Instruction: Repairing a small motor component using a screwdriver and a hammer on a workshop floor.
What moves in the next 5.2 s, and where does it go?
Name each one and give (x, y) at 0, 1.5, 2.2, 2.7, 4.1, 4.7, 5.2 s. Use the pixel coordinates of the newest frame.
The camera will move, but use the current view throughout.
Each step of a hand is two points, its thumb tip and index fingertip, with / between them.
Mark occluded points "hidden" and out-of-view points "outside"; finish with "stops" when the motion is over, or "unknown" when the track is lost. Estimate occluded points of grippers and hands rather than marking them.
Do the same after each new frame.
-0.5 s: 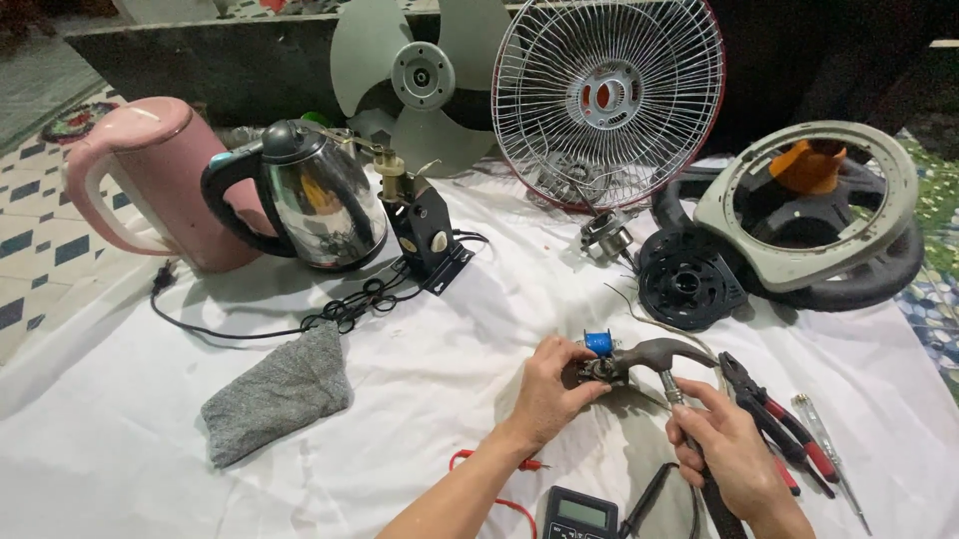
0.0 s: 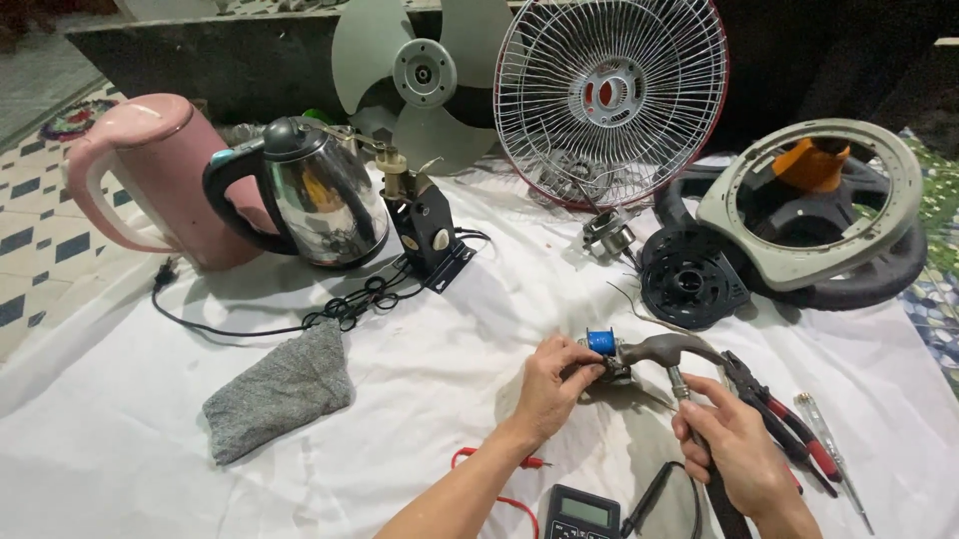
left hand: (598, 367)/(600, 360) (608, 389)/(590, 338) stops

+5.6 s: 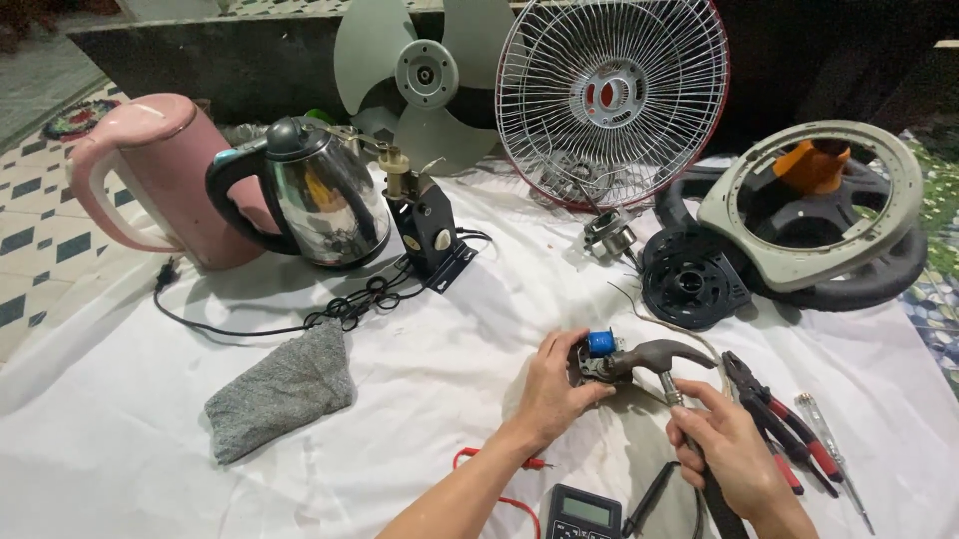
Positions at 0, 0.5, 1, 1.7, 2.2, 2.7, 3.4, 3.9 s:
left hand: (613, 389)/(588, 331) (612, 390)/(589, 333) (613, 388)/(590, 332) (613, 389)/(589, 331) (612, 388)/(589, 331) (612, 388)/(589, 331) (613, 389)/(589, 333) (602, 368)/(599, 364)

